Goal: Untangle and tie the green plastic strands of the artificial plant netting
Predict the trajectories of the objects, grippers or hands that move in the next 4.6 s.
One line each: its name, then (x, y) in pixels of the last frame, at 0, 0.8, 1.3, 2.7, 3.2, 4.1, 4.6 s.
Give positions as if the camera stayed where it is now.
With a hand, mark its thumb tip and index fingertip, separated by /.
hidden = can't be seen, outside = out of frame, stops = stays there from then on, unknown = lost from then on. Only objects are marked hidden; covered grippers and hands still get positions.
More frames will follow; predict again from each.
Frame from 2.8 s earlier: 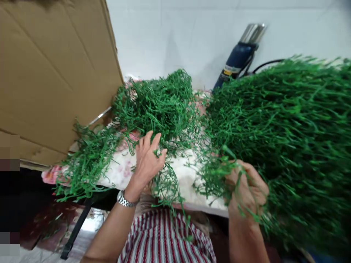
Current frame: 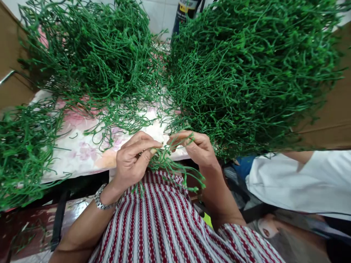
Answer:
small bunch of green plastic strands: (170, 162) (167, 169) (151, 159) (130, 155) (153, 146) (157, 170) (157, 175)
left hand: (155, 148)/(164, 145) (156, 166)/(169, 154) (149, 161)/(158, 152) (126, 170)/(133, 171) (148, 150)/(152, 143) (152, 170)/(149, 179) (147, 171)/(152, 175)
right hand: (185, 139)/(175, 134) (169, 164)/(167, 154) (159, 155)/(155, 152) unknown

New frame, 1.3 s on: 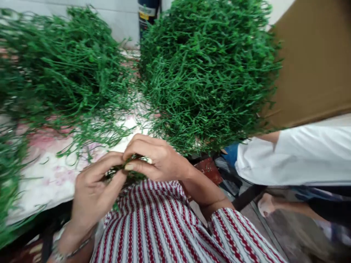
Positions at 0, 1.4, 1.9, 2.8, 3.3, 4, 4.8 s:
small bunch of green plastic strands: (122, 172) (102, 171) (127, 156) (135, 180) (133, 186) (126, 174) (126, 171)
left hand: (124, 173)/(129, 162) (98, 188)/(105, 188) (123, 161)/(126, 153) (128, 181)/(127, 192) (122, 184)/(127, 187) (119, 172)/(120, 171) (120, 171)/(121, 171)

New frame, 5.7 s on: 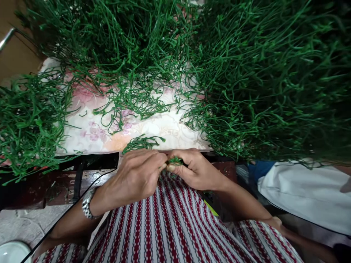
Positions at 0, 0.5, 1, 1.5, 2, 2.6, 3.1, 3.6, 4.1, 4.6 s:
small bunch of green plastic strands: (173, 161) (187, 209) (180, 169) (172, 120) (162, 137) (165, 138) (161, 143) (164, 141) (165, 171) (156, 148)
right hand: (167, 165)/(170, 168) (202, 205)/(203, 208) (260, 117)/(268, 104) (203, 132)/(201, 114) (173, 134)/(172, 126) (178, 135)/(173, 130) (171, 139)/(160, 131) (164, 144)/(159, 135) (181, 163)/(186, 172) (165, 139)/(164, 135)

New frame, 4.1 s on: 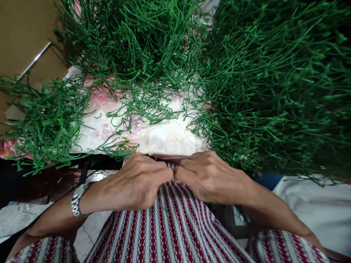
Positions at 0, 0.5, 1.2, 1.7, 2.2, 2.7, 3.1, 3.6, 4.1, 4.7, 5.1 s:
small bunch of green plastic strands: (171, 175) (164, 152) (171, 152) (174, 151) (175, 190) (164, 142) (168, 146) (164, 167) (149, 155) (169, 146) (177, 140)
left hand: (151, 171)/(155, 182) (172, 142)/(172, 144) (163, 151)/(166, 156) (167, 151)/(169, 156) (153, 179)/(152, 195) (172, 139)/(170, 142) (169, 140)/(170, 141) (164, 156)/(169, 162) (153, 148)/(156, 148) (176, 131)/(181, 131) (155, 129)/(163, 119)
right hand: (187, 169)/(192, 177) (174, 145)/(172, 140) (170, 154)/(169, 152) (166, 155)/(170, 149) (184, 190)/(190, 196) (195, 140)/(193, 138) (161, 154)/(163, 137) (164, 170)/(167, 169) (236, 140)/(239, 136) (233, 131)/(233, 120) (185, 140)/(183, 143)

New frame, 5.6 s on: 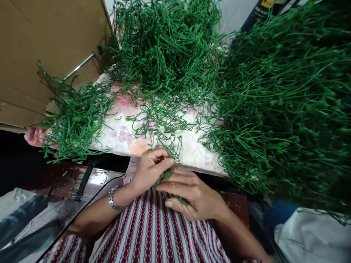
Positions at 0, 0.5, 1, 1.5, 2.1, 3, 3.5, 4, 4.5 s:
small bunch of green plastic strands: (166, 172) (159, 165) (160, 163) (159, 167) (158, 156) (150, 162) (141, 167) (145, 159) (149, 158)
left hand: (174, 158)/(169, 163) (164, 161)/(159, 164) (162, 159)/(160, 160) (165, 159)/(157, 164) (158, 138)/(154, 143) (156, 138)/(149, 142) (145, 140)/(140, 141) (144, 146)/(141, 146) (151, 150)/(146, 156)
right hand: (168, 203)/(159, 188) (169, 172)/(167, 162) (162, 169)/(168, 160) (164, 162)/(164, 155) (166, 155)/(162, 156) (183, 160)/(178, 160) (175, 158)/(166, 150) (176, 159)/(166, 155) (154, 157)/(152, 150)

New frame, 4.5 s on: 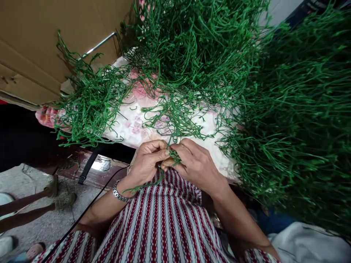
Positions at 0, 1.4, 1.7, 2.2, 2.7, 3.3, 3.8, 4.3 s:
small bunch of green plastic strands: (169, 157) (175, 153) (178, 160) (181, 175) (190, 177) (187, 174) (188, 172) (189, 189)
left hand: (173, 150)/(166, 155) (168, 162)/(171, 168) (167, 163)/(166, 170) (169, 175)/(164, 183) (176, 174)/(181, 174) (181, 175)/(180, 174) (183, 172)/(183, 172) (184, 199)/(185, 204)
right hand: (173, 157)/(172, 149) (224, 164)/(217, 163) (180, 172)/(182, 148) (177, 171)/(168, 159) (185, 187)/(185, 184) (180, 180)/(184, 180) (185, 174)/(187, 177) (191, 185)/(193, 189)

